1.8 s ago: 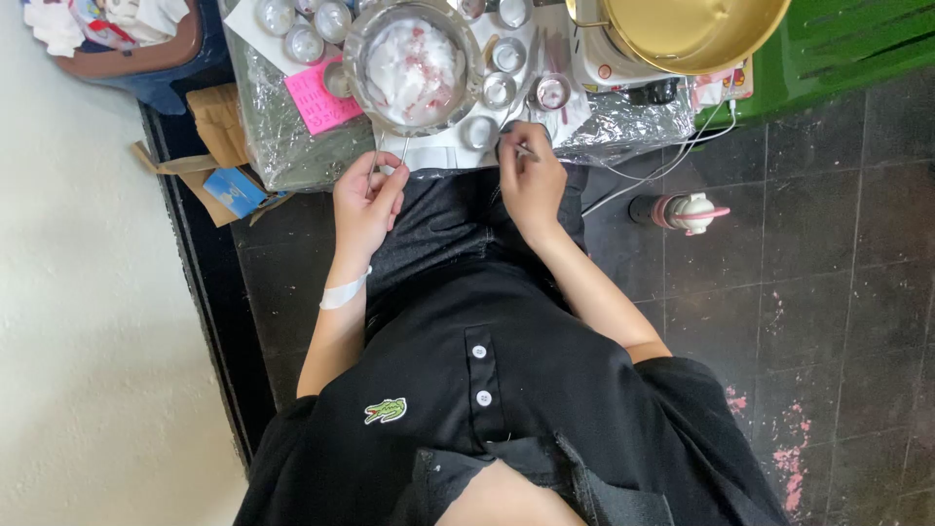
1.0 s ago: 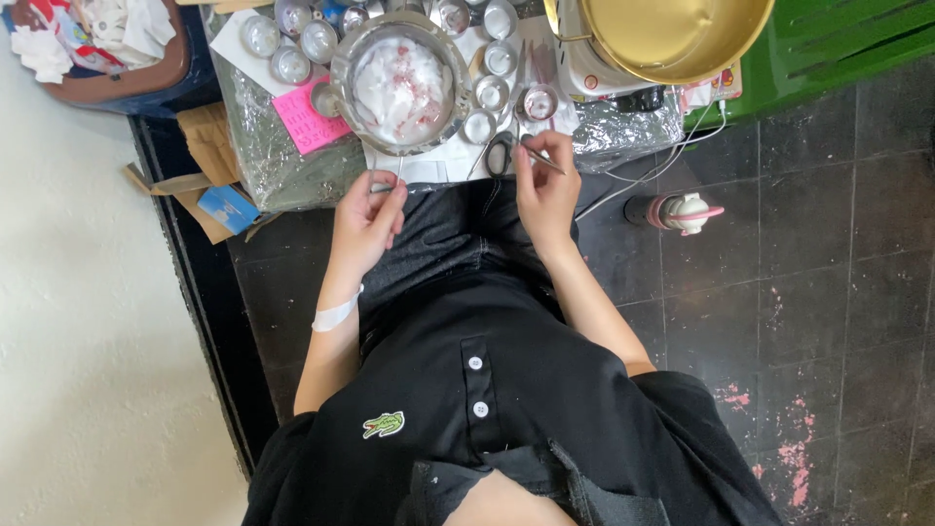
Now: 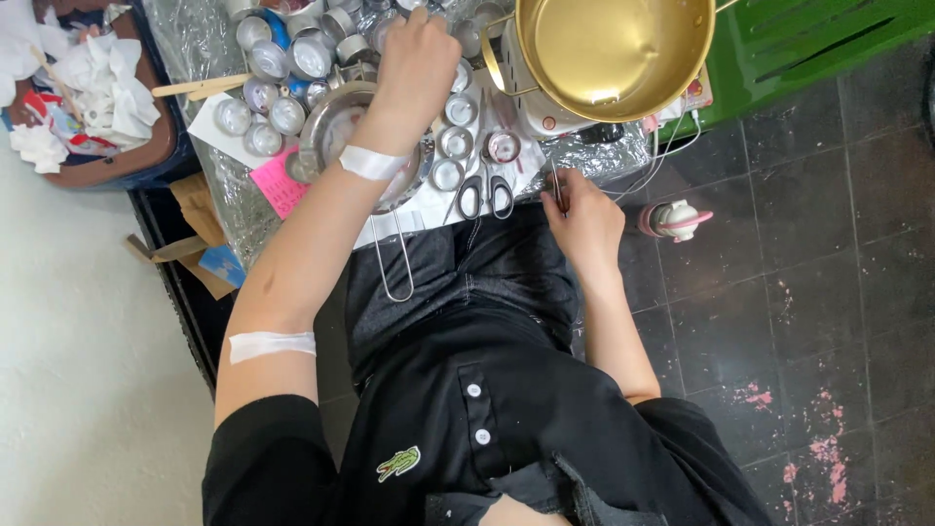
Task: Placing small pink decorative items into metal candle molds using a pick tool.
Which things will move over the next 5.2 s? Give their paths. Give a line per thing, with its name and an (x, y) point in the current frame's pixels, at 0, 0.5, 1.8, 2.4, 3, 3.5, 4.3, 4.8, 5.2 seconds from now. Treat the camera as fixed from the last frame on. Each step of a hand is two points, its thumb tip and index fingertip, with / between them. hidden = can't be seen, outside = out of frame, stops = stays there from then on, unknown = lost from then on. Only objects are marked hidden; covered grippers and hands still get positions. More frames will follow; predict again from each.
silver metal tweezers: (557, 187) (541, 163) hidden hidden hidden hidden (457, 240) stops
pink tweezers: (507, 118) (507, 118) (501, 135) (493, 176) (457, 216) (444, 216) (447, 220) (461, 225) (460, 227)
metal tealight cup with white wax: (459, 73) (427, 78) (365, 211) (371, 198) (378, 193) (374, 201) (385, 209) (389, 213) (394, 215)
left hand: (445, 71)/(440, 59) (418, 87)/(406, 82) (330, 214)/(364, 173) (325, 184)/(382, 184) (330, 186)/(377, 170) (320, 200)/(367, 177) (331, 213)/(376, 194) (335, 211)/(382, 202) (336, 205)/(388, 201)
right hand: (544, 196)/(555, 179) (557, 173)/(554, 156) (497, 168)/(510, 150) (505, 193)/(508, 186) (443, 225)/(478, 207) (422, 222)/(466, 193) (430, 227)/(476, 218) (442, 220)/(483, 224) (441, 226)/(478, 225)

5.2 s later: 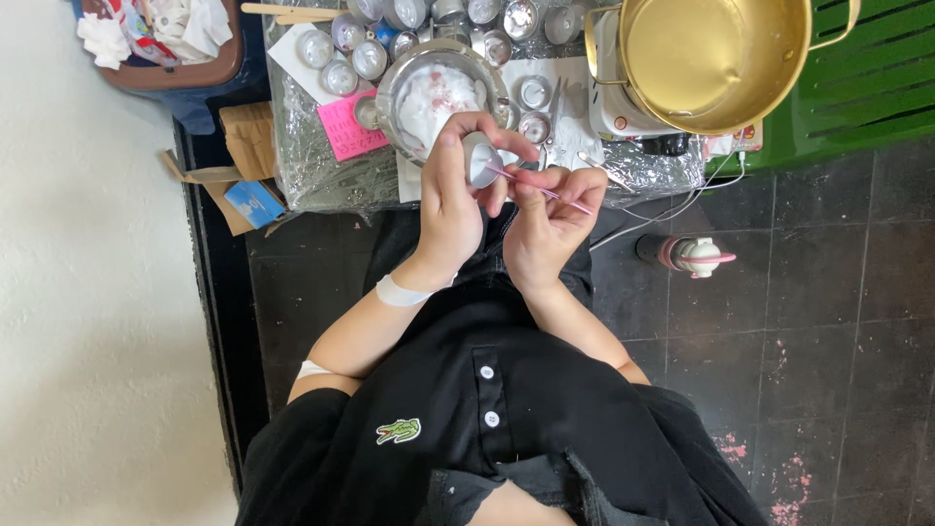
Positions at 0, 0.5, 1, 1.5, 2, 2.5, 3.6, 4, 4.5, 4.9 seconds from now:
pink tweezers: (539, 188) (540, 198) (530, 212) (535, 208) (540, 198) (528, 216) (514, 206) (544, 212) (546, 237) (569, 228)
metal tealight cup with white wax: (481, 161) (480, 163) (481, 161) (484, 163) (476, 161) (485, 167) (482, 155) (486, 163) (495, 183) (497, 186)
left hand: (444, 129)/(491, 139) (440, 130)/(491, 136) (450, 124)/(504, 167) (445, 135)/(507, 158) (435, 135)/(498, 150) (446, 151)/(506, 150) (443, 149)/(491, 130) (450, 157)/(496, 142) (486, 191)/(495, 148) (487, 193)/(495, 148)
right hand: (527, 181)/(562, 188) (518, 186)/(563, 187) (516, 195)/(546, 207) (523, 193)/(547, 208) (517, 186)/(547, 192) (505, 189)/(535, 213) (498, 183)/(529, 205) (514, 195)/(546, 199) (517, 201)/(547, 220) (542, 212)/(567, 215)

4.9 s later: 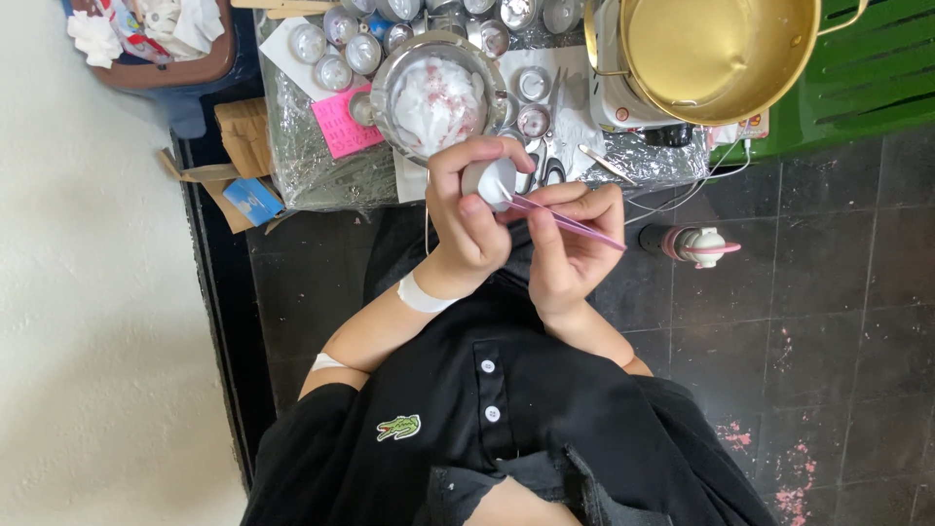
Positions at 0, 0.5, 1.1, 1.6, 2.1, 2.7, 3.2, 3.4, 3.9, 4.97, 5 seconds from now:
pink tweezers: (565, 224) (566, 217) (556, 231) (573, 212) (553, 149) (593, 150) (510, 145) (514, 144) (524, 135) (526, 107) (526, 106)
metal tealight cup with white wax: (489, 183) (490, 190) (494, 192) (487, 158) (446, 147) (414, 140) (425, 156) (424, 158) (430, 164) stops
small wick with white wax: hidden hidden (501, 190) (517, 165) (494, 123) (458, 103) (464, 128) (469, 133) (481, 149) (480, 132) (480, 132)
left hand: (479, 190)/(488, 143) (471, 202)/(494, 157) (454, 177)/(507, 163) (438, 140)/(494, 135) (460, 116)/(481, 129) (443, 110)/(445, 94) (463, 132)/(454, 117) (462, 135)/(456, 124) (471, 156)/(463, 146) (468, 145)/(457, 135) (467, 145)/(456, 136)
right hand: (538, 207)/(564, 210) (532, 203)/(561, 204) (538, 222)/(563, 220) (561, 202)/(578, 202) (545, 136)/(556, 145) (561, 133)/(561, 140) (476, 133)/(480, 113) (488, 137)/(487, 118) (490, 147)/(489, 140) (499, 117)/(497, 113) (499, 116)/(497, 113)

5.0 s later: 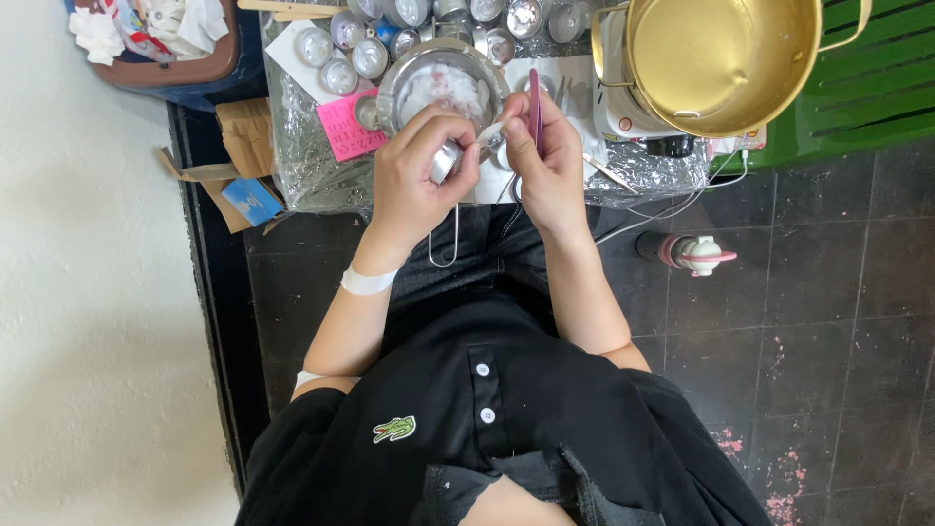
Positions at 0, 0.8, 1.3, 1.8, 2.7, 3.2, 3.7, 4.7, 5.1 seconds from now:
pink tweezers: (535, 111) (531, 112) (495, 118) (505, 104) (507, 104) hidden hidden (528, 129) (536, 179)
metal tealight cup with white wax: (444, 161) (423, 145) (425, 146) (425, 144) (416, 130) (428, 128) (432, 120) (433, 133) (426, 136)
small wick with white wax: (489, 134) (488, 108) (467, 114) (472, 124) (463, 100) hidden hidden hidden hidden
left hand: (477, 147)/(467, 138) (468, 132)/(441, 132) (465, 130)/(457, 97) (460, 123)/(461, 113) (449, 111)/(450, 98) (448, 116)/(451, 95) (424, 101)/(446, 85) (391, 108)/(445, 99) (384, 120)/(434, 103)
right hand: (508, 120)/(506, 117) (507, 105)/(509, 104) (479, 114)/(480, 107) (489, 105)/(485, 108) (475, 108)/(481, 95) unknown

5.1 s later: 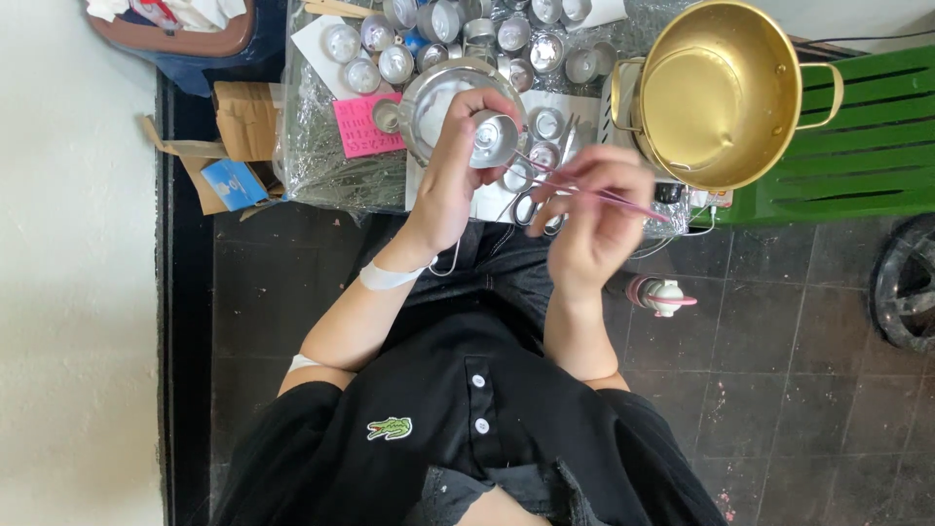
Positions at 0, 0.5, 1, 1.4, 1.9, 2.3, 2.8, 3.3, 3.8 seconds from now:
pink tweezers: (596, 193) (531, 198) (546, 211) (555, 202) (551, 222) (533, 226) (527, 233) (550, 238) (587, 196)
metal tealight cup with white wax: (491, 140) (487, 150) (490, 158) (489, 165) (491, 170) (488, 168) (490, 178) (486, 171) (502, 148)
left hand: (460, 119)/(501, 112) (460, 124)/(507, 124) (461, 126)/(520, 135) (459, 131)/(527, 149) (459, 137)/(524, 148) (456, 143)/(523, 140) (454, 153)/(517, 159) (450, 136)/(525, 130) (534, 158)/(501, 115)
right hand: (614, 186)/(596, 184) (513, 176)/(527, 186) (519, 186)/(535, 194) (523, 183)/(540, 191) (521, 199)/(539, 210) (508, 190)/(527, 215) (506, 196)/(521, 222) (518, 209)/(548, 219) (563, 178)/(568, 166)

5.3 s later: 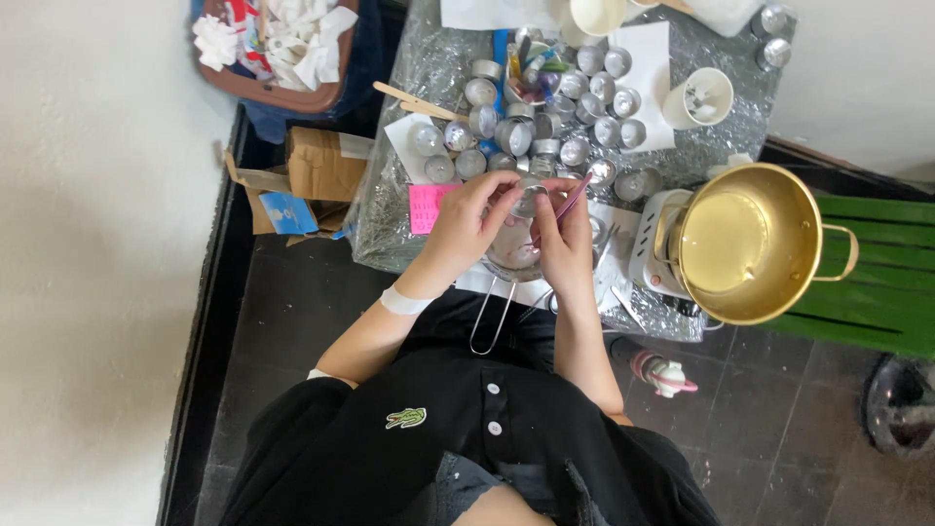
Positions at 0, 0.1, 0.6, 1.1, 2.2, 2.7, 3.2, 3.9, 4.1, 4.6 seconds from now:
pink tweezers: (570, 202) (550, 195) (401, 76) (510, 188) (654, 287) (663, 338) (593, 318) (620, 310) (619, 308) (613, 304)
metal tealight cup with white wax: (527, 199) (509, 198) (324, 73) hidden hidden hidden hidden hidden hidden hidden
metal tealight cup with pinkish wax: hidden hidden hidden hidden (606, 249) (589, 248) (583, 262) (594, 269) (590, 269) (579, 268)
left hand: (516, 195)/(514, 181) (496, 194)/(493, 182) (305, 75)/(280, 53) (367, 141)/(355, 126) (582, 238)/(601, 227) (570, 235)/(607, 228) (565, 230)/(597, 245) (571, 239)/(608, 255) (566, 238)/(605, 252) (555, 230)/(590, 249)
right hand: (539, 197)/(543, 184) (518, 193)/(521, 180) (382, 90)/(378, 57) (491, 185)/(473, 171) (593, 265)/(636, 283) (665, 326)/(647, 309) (571, 295)/(584, 288) (613, 306)/(605, 292) stops

